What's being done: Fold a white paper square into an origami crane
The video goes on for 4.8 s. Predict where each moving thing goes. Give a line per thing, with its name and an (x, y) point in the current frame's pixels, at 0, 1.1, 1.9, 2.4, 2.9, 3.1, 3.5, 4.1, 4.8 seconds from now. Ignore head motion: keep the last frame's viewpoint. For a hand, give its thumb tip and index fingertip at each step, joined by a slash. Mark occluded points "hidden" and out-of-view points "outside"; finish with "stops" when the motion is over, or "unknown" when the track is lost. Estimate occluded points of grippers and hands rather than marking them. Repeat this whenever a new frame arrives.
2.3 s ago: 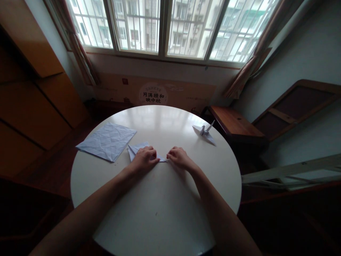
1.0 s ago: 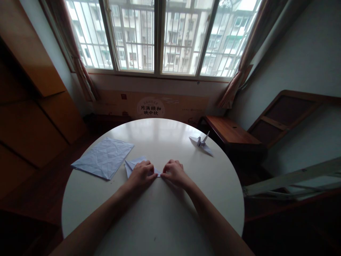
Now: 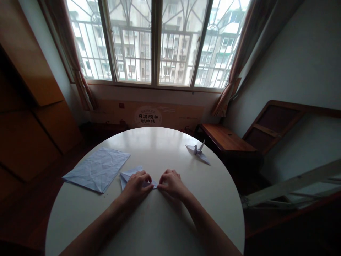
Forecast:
right hand: (157, 186)/(159, 185) (157, 186)/(159, 185) (162, 177)/(161, 178) (155, 185)/(158, 185) (155, 186)/(158, 186) (156, 186)/(158, 186) (160, 179)/(159, 178) (154, 185)/(155, 182) (161, 176)/(157, 175)

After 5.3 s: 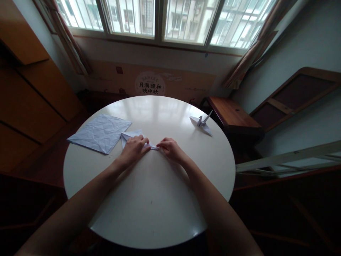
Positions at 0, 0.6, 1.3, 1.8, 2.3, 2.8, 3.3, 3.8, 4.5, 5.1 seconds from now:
partly folded white origami paper: (136, 142) (142, 140) (159, 141) (166, 143) (173, 146) stops
left hand: (151, 148)/(149, 145) (153, 157)/(158, 149) (157, 156)/(159, 155) (153, 156)/(155, 149) (154, 156)/(157, 149) (154, 153)/(156, 151) (154, 152)/(154, 151) (154, 151)/(154, 151) (151, 147)/(151, 148) (152, 152)/(156, 154)
right hand: (161, 147)/(155, 148) (164, 144)/(158, 144) (162, 150)/(155, 145) (160, 148)/(165, 146) (159, 151)/(162, 150) stops

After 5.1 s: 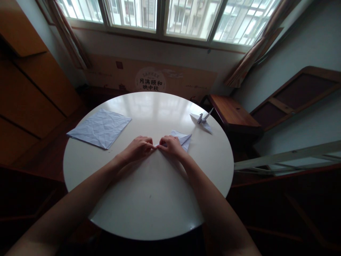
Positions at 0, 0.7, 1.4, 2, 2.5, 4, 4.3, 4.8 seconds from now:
left hand: (152, 148)/(156, 151) (146, 144)/(153, 146) (148, 148)/(157, 151) (150, 148)/(156, 151) (150, 147)/(157, 150) (146, 143)/(153, 144) (151, 150)/(161, 149) (150, 146)/(157, 145)
right hand: (158, 146)/(160, 146) (158, 146)/(160, 146) (157, 145)/(160, 146) (158, 145)/(159, 145) (162, 146)/(155, 148) (162, 147)/(160, 149) (163, 147)/(159, 149) (159, 147)/(152, 145)

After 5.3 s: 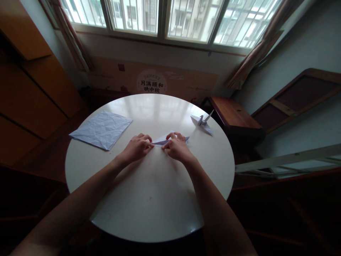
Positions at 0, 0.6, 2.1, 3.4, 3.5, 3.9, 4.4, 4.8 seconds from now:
partly folded white origami paper: (171, 142) (169, 141) (170, 141) (172, 141) (172, 141) (172, 140) (167, 145) (166, 147)
left hand: (152, 147)/(155, 148) (153, 147)/(153, 148) (152, 149)/(153, 152) (156, 153)/(163, 150) (156, 153)/(163, 150) (156, 152)/(163, 149) (154, 149)/(156, 150) (155, 150)/(159, 146)
right hand: (164, 147)/(162, 150) (171, 148)/(167, 150) (170, 144)/(168, 147) (160, 146)/(156, 143) (160, 146)/(156, 143) (162, 146)/(161, 147) (168, 139)/(166, 139) (168, 140)/(171, 135)

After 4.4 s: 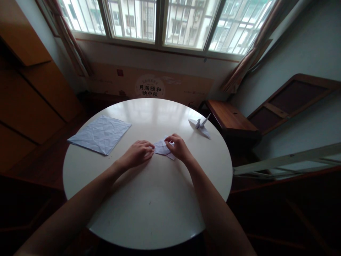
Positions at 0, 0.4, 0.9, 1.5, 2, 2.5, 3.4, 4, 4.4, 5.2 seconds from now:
partly folded white origami paper: (166, 149) (164, 150) (164, 153) (166, 159) (174, 133) (163, 139) (159, 148) (157, 144) stops
left hand: (153, 153)/(155, 154) (154, 154)/(158, 150) (155, 154)/(158, 155) (156, 160)/(159, 158) (154, 149)/(157, 136) (156, 155)/(162, 147) (155, 155)/(157, 143) (153, 154)/(157, 148) stops
right hand: (167, 143)/(164, 143) (167, 144)/(170, 139) (167, 146)/(168, 142) (167, 146)/(168, 143) (177, 133)/(174, 132) (161, 147)/(161, 141) (166, 144)/(163, 144) (163, 149)/(158, 147) (158, 154)/(157, 148) (158, 152)/(157, 147)

